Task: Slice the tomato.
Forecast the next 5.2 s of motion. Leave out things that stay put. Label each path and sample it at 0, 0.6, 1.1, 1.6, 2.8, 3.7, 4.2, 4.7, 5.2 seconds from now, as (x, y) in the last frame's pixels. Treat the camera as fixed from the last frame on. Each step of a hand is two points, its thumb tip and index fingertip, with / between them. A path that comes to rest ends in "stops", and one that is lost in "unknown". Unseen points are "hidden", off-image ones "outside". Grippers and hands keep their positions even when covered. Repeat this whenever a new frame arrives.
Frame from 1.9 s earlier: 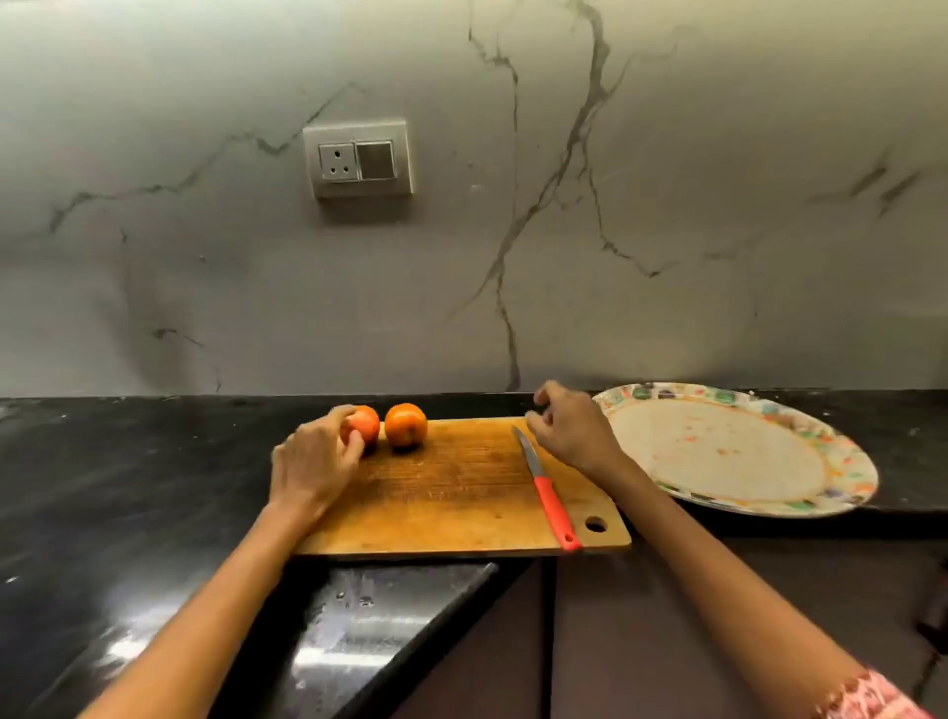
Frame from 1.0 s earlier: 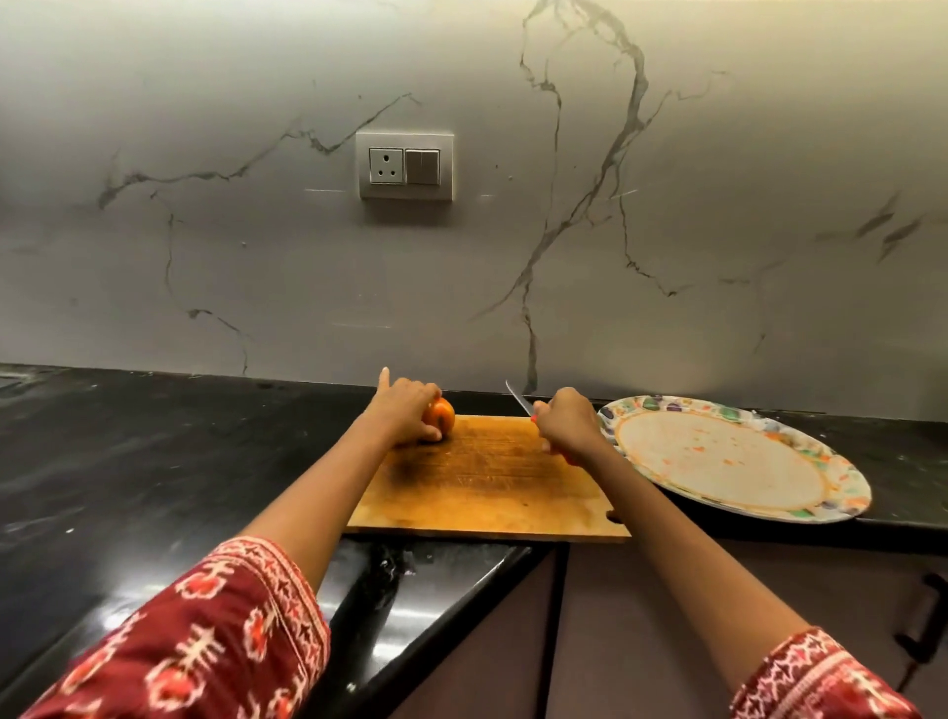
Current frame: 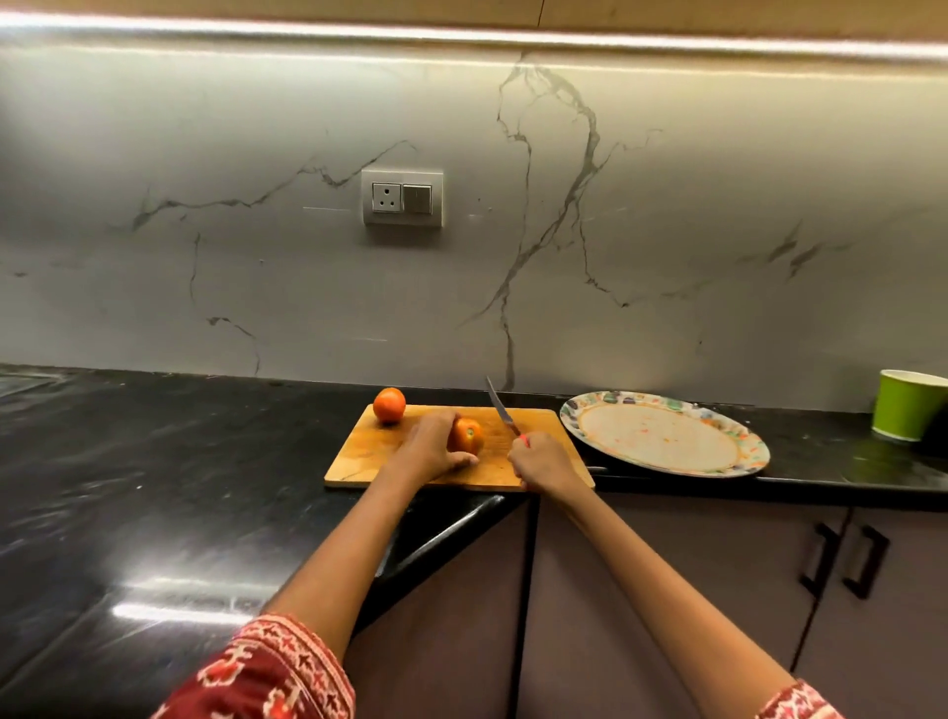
red-handled knife: (514, 427) (498, 427) (493, 428) (483, 422) (512, 425) (489, 428) (480, 421) (481, 434) hidden
left hand: (476, 457)/(464, 416) (483, 436)/(476, 402) (481, 439)/(471, 403) (476, 433)/(466, 404) stops
right hand: (516, 443)/(512, 464) (499, 435)/(498, 450) (489, 437)/(492, 450) (477, 439)/(483, 439) (512, 439)/(515, 448) (485, 447)/(491, 448) (476, 443)/(483, 453) (478, 457)/(482, 463) (465, 452)/(472, 461)

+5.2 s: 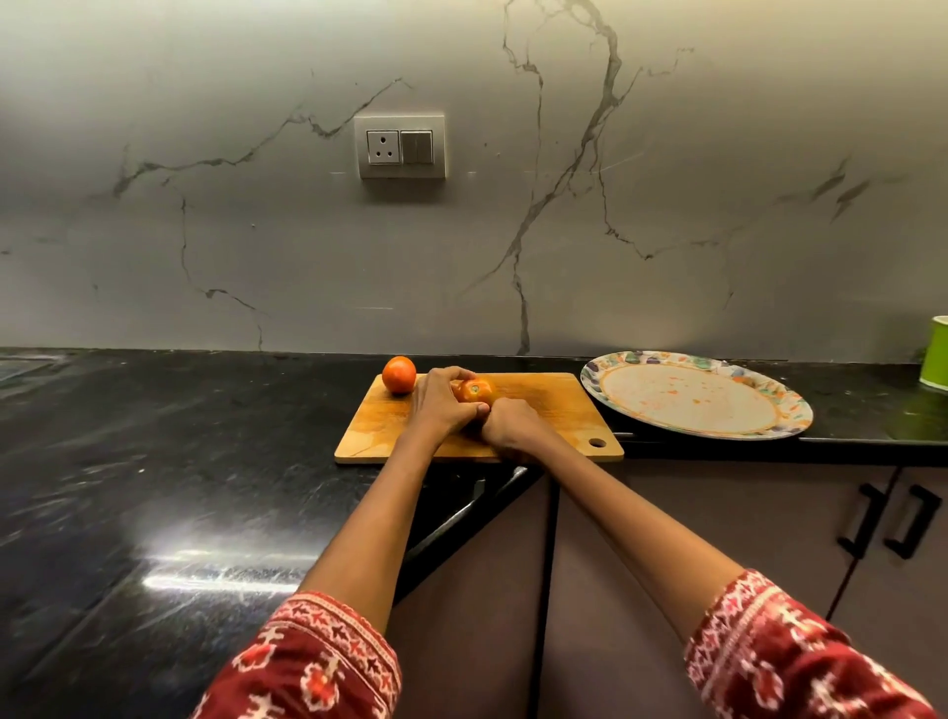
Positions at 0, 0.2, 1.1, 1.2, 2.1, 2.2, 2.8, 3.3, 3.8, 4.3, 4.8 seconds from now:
red-handled knife: hidden hidden (523, 391) (513, 394) (502, 398) (497, 393) (487, 388) (490, 396) (478, 390) (477, 396) (497, 407)
left hand: (488, 405)/(473, 375) (489, 405)/(475, 376) (489, 410)/(473, 374) (489, 409)/(473, 373) (489, 406)/(471, 373) (487, 404)/(471, 373) (481, 400)/(466, 374) (482, 398)/(469, 372) (479, 397)/(464, 375) (469, 400)/(457, 388) (493, 395)/(476, 366)
right hand: (482, 423)/(490, 432) (492, 434)/(496, 444) (525, 407)/(529, 416) (514, 409)/(520, 420) (500, 423)/(505, 423) (494, 417)/(500, 422) (482, 412)/(487, 420) (489, 421)/(492, 425) (480, 412)/(483, 429) (485, 419)/(490, 415) (496, 417)/(499, 438)

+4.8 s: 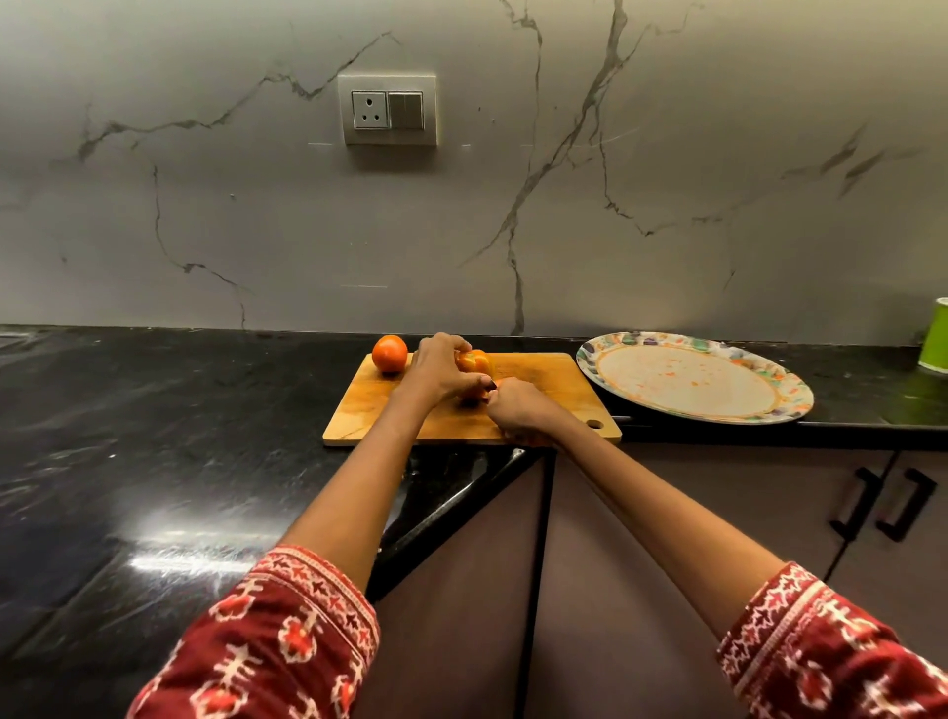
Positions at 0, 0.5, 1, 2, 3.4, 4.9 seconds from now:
red-handled knife: (490, 388) hidden hidden (509, 370) (493, 361) (512, 376)
right hand: (489, 400)/(492, 421) (483, 400)/(487, 417) (485, 411)/(490, 420) (510, 394)/(516, 409) (500, 385)/(502, 408) (520, 394)/(521, 413)

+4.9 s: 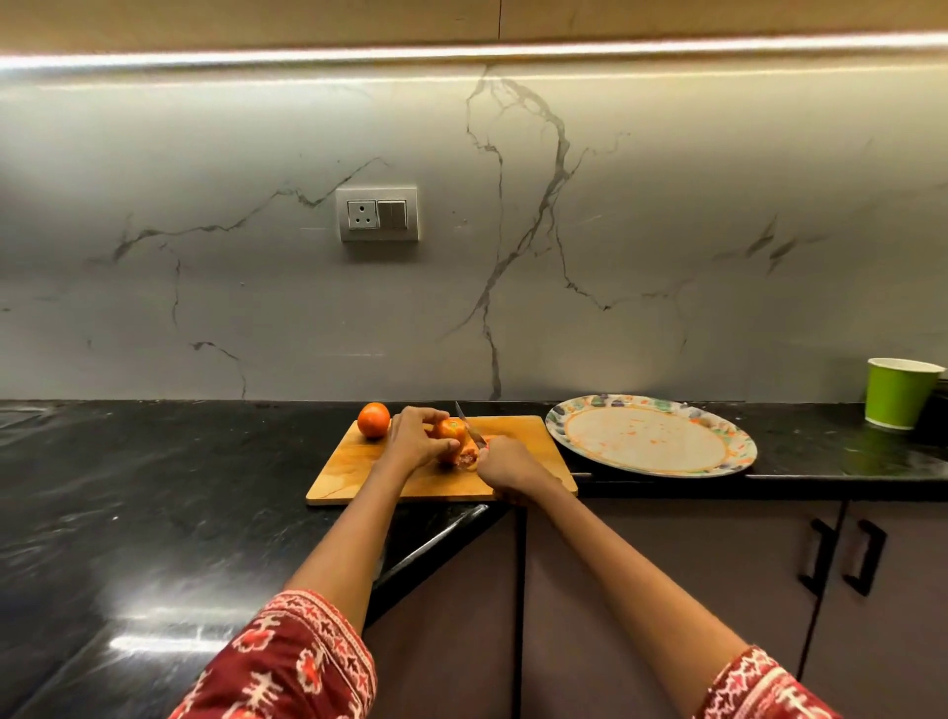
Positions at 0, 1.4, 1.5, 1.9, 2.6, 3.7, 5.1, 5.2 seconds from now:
red-handled knife: (476, 437) (466, 430) (468, 429) (466, 429) (457, 417) (484, 447) (464, 434) (462, 431)
right hand: (483, 453)/(485, 471) (460, 456)/(465, 460) (462, 456)/(466, 462) (462, 454)/(463, 467) (461, 443)/(466, 457) (495, 459)/(500, 481) (459, 463)/(466, 464) (458, 458)/(464, 469)

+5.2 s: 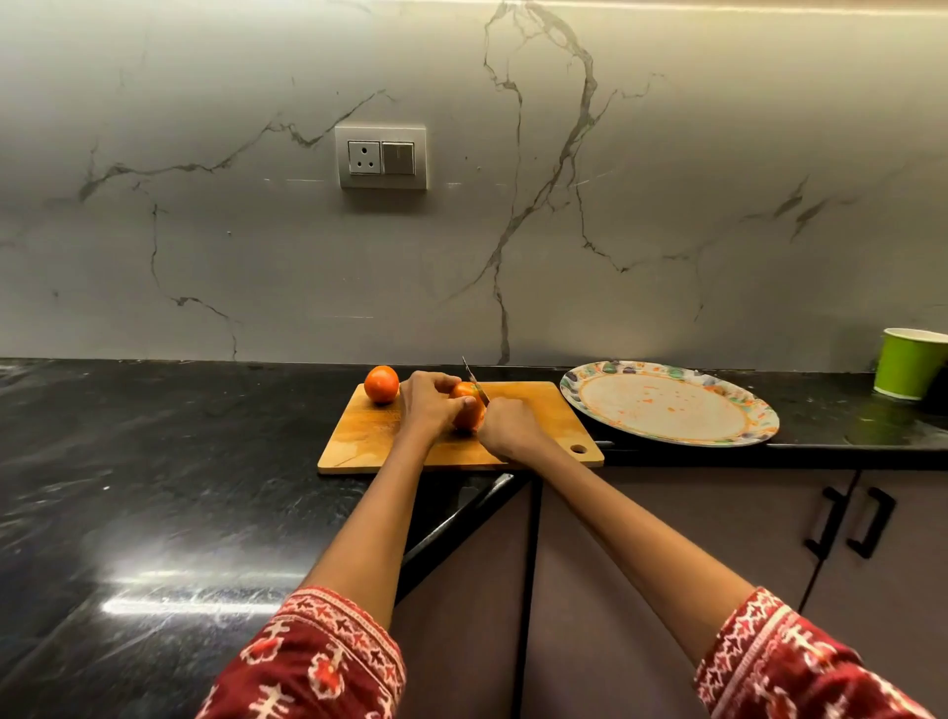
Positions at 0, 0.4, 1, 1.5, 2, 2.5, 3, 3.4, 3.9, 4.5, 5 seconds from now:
red-handled knife: (483, 397) (481, 403) (498, 405) (512, 406) (502, 384) (518, 385) (509, 392) (486, 407) (490, 399) (473, 406) (471, 409)
left hand: (470, 395)/(456, 377) (468, 396)/(452, 379) (471, 396)/(456, 380) (456, 396)/(445, 371) (470, 401)/(448, 372) (468, 418)/(446, 384) (466, 414)/(443, 384) (461, 403)/(446, 380) stops
right hand: (478, 426)/(485, 437) (482, 428)/(484, 444) (479, 436)/(483, 444) (518, 425)/(527, 445) (512, 394)/(514, 423) (522, 394)/(513, 421) (514, 399)/(504, 424) (495, 424)/(495, 451) (491, 411)/(490, 431) (472, 428)/(473, 446) (473, 435)/(475, 454)

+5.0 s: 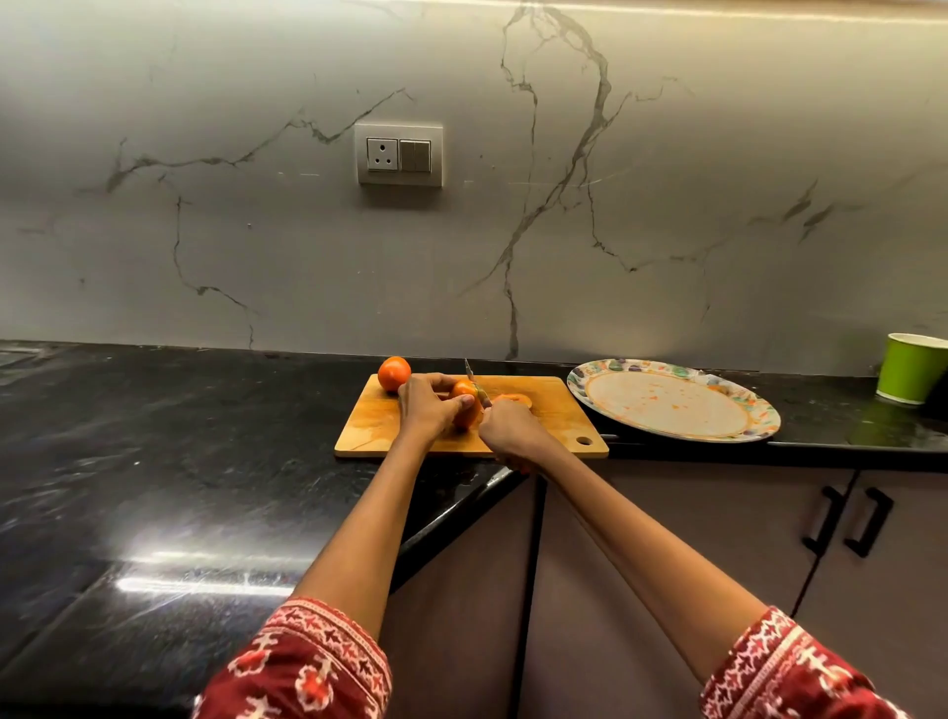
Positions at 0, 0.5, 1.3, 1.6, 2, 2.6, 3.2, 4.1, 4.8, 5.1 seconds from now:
red-handled knife: (483, 399) (478, 398) (463, 389) (467, 389) (472, 400) (490, 406) (481, 407) (478, 406) (482, 424) (494, 384)
right hand: (484, 424)/(486, 441) (475, 419)/(475, 435) (468, 418)/(468, 434) (473, 416)/(474, 436) (476, 422)/(479, 436) (498, 419)/(499, 431) (486, 426)/(485, 445) (483, 426)/(484, 439) (487, 434)/(494, 450) (501, 396)/(504, 421)

